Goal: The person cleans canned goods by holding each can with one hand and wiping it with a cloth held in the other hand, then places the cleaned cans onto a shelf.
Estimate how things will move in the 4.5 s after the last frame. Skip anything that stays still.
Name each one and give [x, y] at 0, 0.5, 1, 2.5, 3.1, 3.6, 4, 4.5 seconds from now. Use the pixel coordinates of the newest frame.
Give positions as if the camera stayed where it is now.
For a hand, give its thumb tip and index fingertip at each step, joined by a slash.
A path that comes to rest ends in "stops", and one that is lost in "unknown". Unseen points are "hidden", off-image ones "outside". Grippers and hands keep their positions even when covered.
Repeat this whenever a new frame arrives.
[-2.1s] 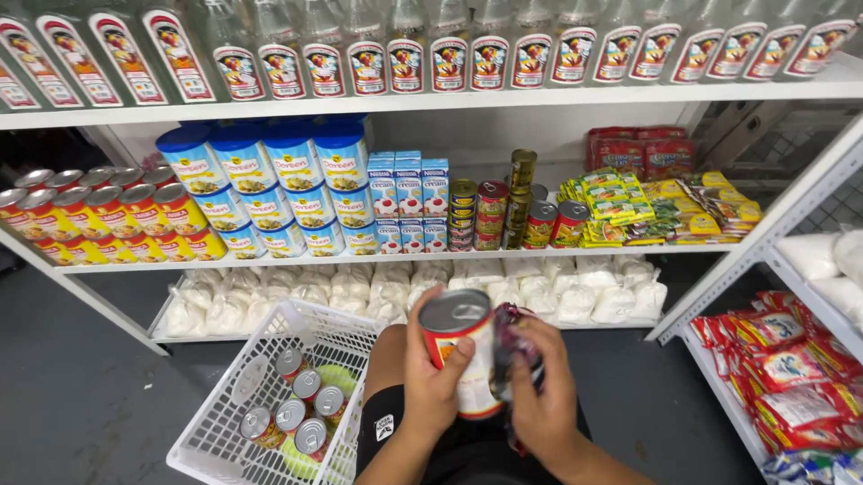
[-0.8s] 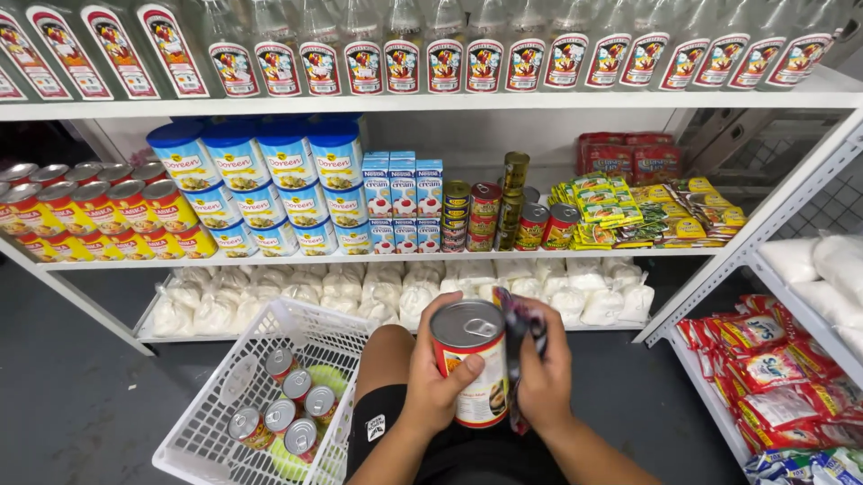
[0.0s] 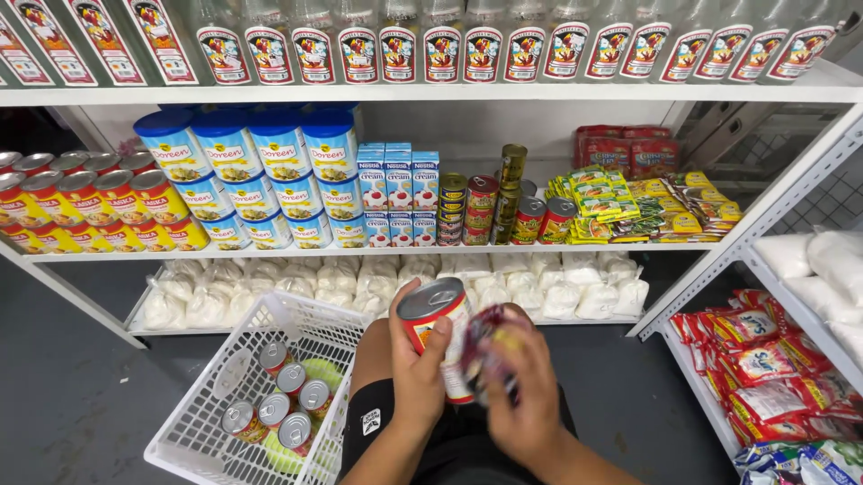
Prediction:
red-labelled corn can: [440, 337] [449, 352] [475, 357] [454, 358] [446, 367] [449, 346] [435, 321] [430, 344]
dark patterned cloth: [487, 350] [507, 366] [524, 379] [510, 365] [517, 394] [521, 384] [521, 405] [520, 408]
left hand: [446, 322]/[424, 283] [428, 343]/[424, 280] [504, 401]/[443, 295] [458, 382]/[426, 285] [476, 401]/[389, 328] [489, 375]/[405, 314] [484, 348]/[403, 300] [489, 372]/[402, 327]
right hand: [497, 349]/[496, 323] [515, 338]/[506, 305] [507, 323]/[496, 288] [511, 333]/[505, 301] [501, 353]/[485, 342] [514, 387]/[487, 367] [503, 454]/[495, 398] [497, 392]/[479, 371]

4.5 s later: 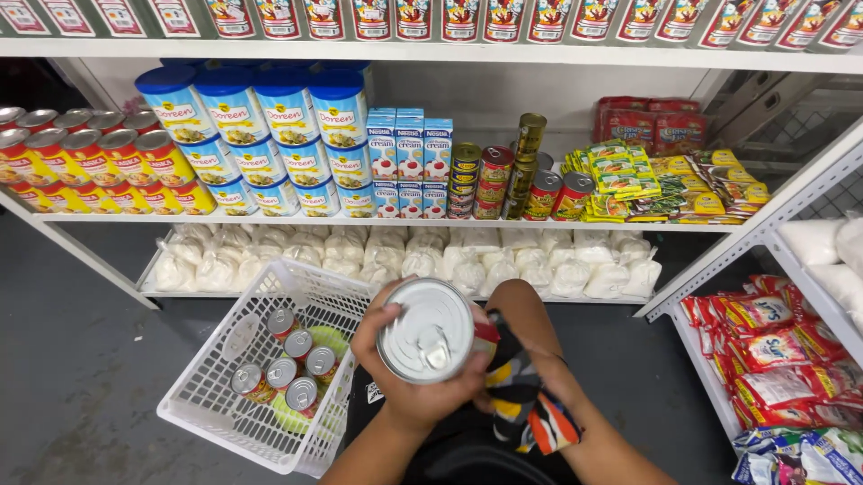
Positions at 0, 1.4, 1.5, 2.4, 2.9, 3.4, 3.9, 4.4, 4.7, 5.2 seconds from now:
red-labelled corn can: [433, 333] [436, 337] [422, 326] [442, 340] [453, 347] [448, 333] [431, 323] [461, 317] [485, 358] [487, 359]
dark patterned cloth: [523, 393] [510, 419] [512, 391] [517, 411] [520, 422] [509, 420] [501, 413] [504, 355] [541, 314] [547, 326]
left hand: [495, 364]/[404, 314] [490, 365]/[402, 318] [474, 352]/[390, 311] [496, 375]/[411, 322] [505, 377]/[422, 326] [488, 362]/[419, 306] [461, 342]/[387, 291] [479, 331]/[432, 260] [490, 367]/[470, 276] [497, 358]/[476, 282]
right hand: [501, 377]/[483, 354] [485, 364]/[470, 353] [492, 351]/[471, 332] [488, 371]/[473, 344] [486, 368]/[471, 342] [482, 370]/[472, 330] [483, 367]/[465, 341] [495, 367]/[496, 344] [540, 315]/[544, 286] [541, 334]/[544, 303]

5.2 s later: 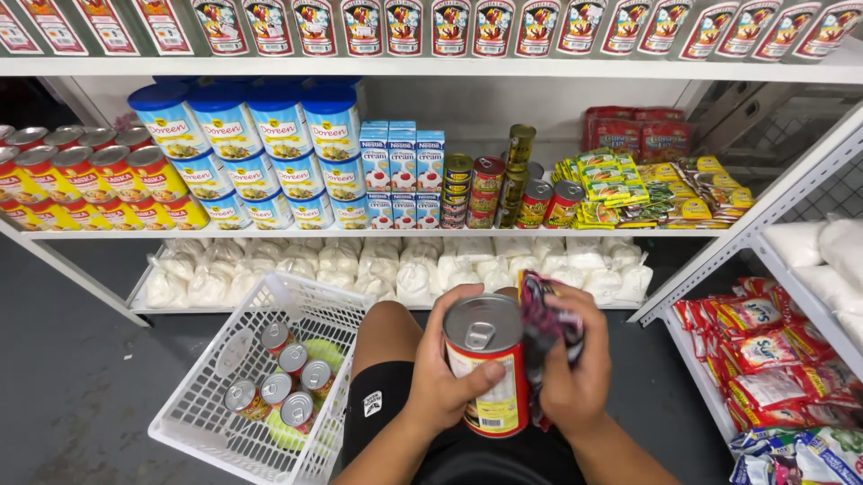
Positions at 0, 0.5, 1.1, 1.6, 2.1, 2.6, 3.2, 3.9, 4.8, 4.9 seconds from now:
red-labelled corn can: [487, 364] [484, 326] [485, 341] [495, 351] [463, 353] [479, 341] [472, 337] [468, 355] [510, 255] [543, 218]
dark patterned cloth: [545, 330] [534, 364] [538, 333] [527, 305] [533, 375] [553, 338] [507, 300] [481, 305] [537, 244] [564, 206]
left hand: [497, 362]/[475, 287] [472, 296]/[438, 260] [477, 318]/[480, 290] [517, 415]/[477, 300] [498, 395]/[432, 295] [498, 361]/[466, 300] [493, 356]/[462, 294] [484, 381]/[459, 314] [507, 284]/[481, 227] [499, 291]/[481, 255]
right hand: [539, 339]/[542, 307] [522, 318]/[501, 292] [544, 319]/[543, 290] [542, 315]/[540, 286] [521, 333]/[498, 329] [538, 328]/[536, 302] [500, 316]/[503, 290] [472, 326]/[472, 305] [518, 264]/[525, 221] [542, 230]/[553, 190]

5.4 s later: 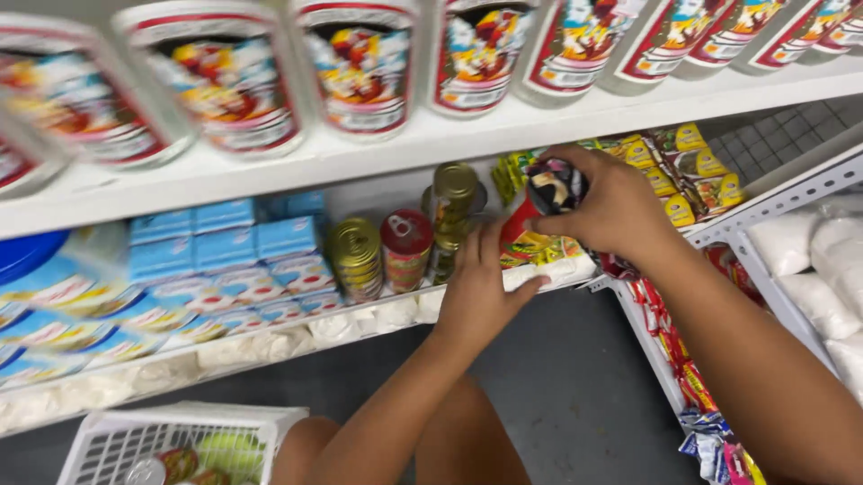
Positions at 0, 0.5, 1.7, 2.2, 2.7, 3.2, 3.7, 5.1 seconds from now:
red-labelled corn can: [537, 216] hidden hidden hidden [499, 187] stops
dark patterned cloth: [557, 187] [592, 211] hidden hidden [558, 208] [525, 268] [546, 224] [479, 232]
left hand: [544, 283]/[497, 221] [542, 200]/[508, 176] [538, 203]/[525, 187] [544, 207]/[518, 175] [549, 283]/[513, 229] [496, 326]/[461, 281] [475, 231]/[433, 183] [431, 273]/[384, 222]
right hand: [536, 226]/[555, 155] [535, 167]/[541, 126] [594, 246]/[604, 214] [540, 182]/[547, 151] [533, 230]/[547, 181] [497, 278]/[518, 237] [515, 230]/[536, 186] [443, 245]/[453, 197]

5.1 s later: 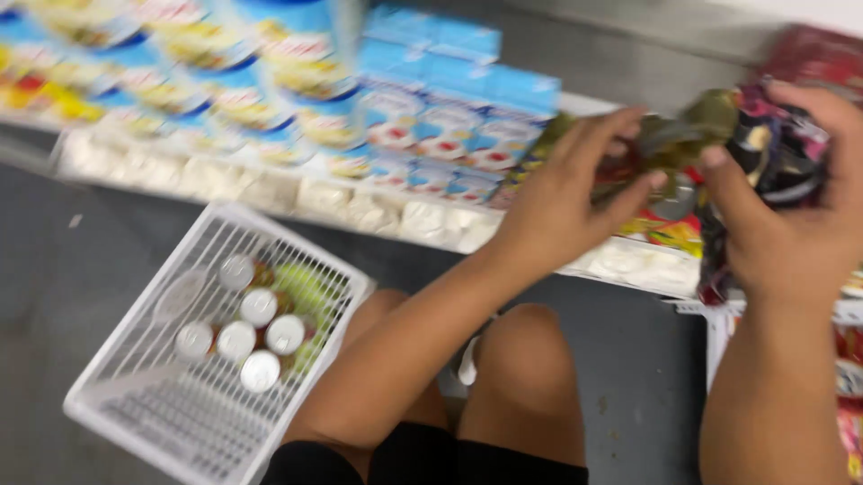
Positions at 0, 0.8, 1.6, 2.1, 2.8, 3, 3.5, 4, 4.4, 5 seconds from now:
dark patterned cloth: [769, 155] [224, 347] [212, 358] [185, 320] [413, 468] outside outside outside outside outside
red-labelled corn can: [198, 339] [198, 339] [215, 353] [198, 347] [373, 335] [453, 381] [616, 480] outside outside outside
left hand: [652, 186]/[628, 109] [213, 356]/[179, 360] [207, 358]/[157, 368] [178, 369]/[89, 359] outside/[266, 310] outside/[384, 355] outside outside outside outside
right hand: [697, 157]/[766, 101] [206, 370]/[193, 340] [194, 373]/[193, 335] [180, 311]/[179, 285] outside/[435, 397] outside outside outside outside outside

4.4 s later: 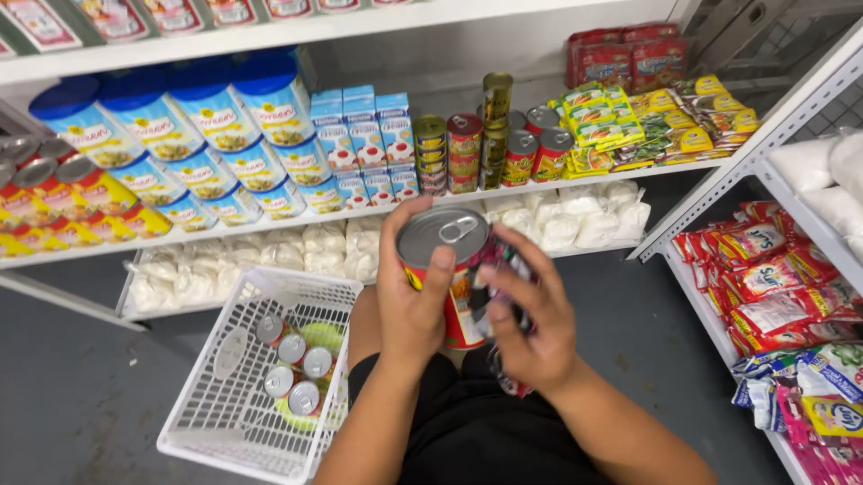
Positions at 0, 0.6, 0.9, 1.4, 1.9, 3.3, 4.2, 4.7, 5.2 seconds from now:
dark patterned cloth: [502, 299] [510, 298] [490, 307] [529, 281] [522, 282] [474, 293] [518, 280] [526, 286] [510, 274]
red-labelled corn can: [448, 273] [452, 284] [450, 278] [465, 300] [467, 304] [454, 274] [461, 293] [468, 305] [461, 294]
left hand: [444, 250]/[419, 205] [452, 247]/[437, 211] [444, 242]/[434, 208] [459, 268]/[458, 227] [465, 265]/[448, 232] [456, 241]/[456, 235] [430, 257]/[453, 232] [444, 281]/[433, 237] [442, 267]/[429, 238]
right hand: [490, 302]/[486, 269] [496, 290]/[498, 253] [478, 303]/[476, 271] [522, 252]/[517, 222] [522, 267]/[520, 230] [486, 295]/[488, 259] [512, 248]/[506, 231] [518, 254]/[512, 232] [502, 274]/[498, 251]

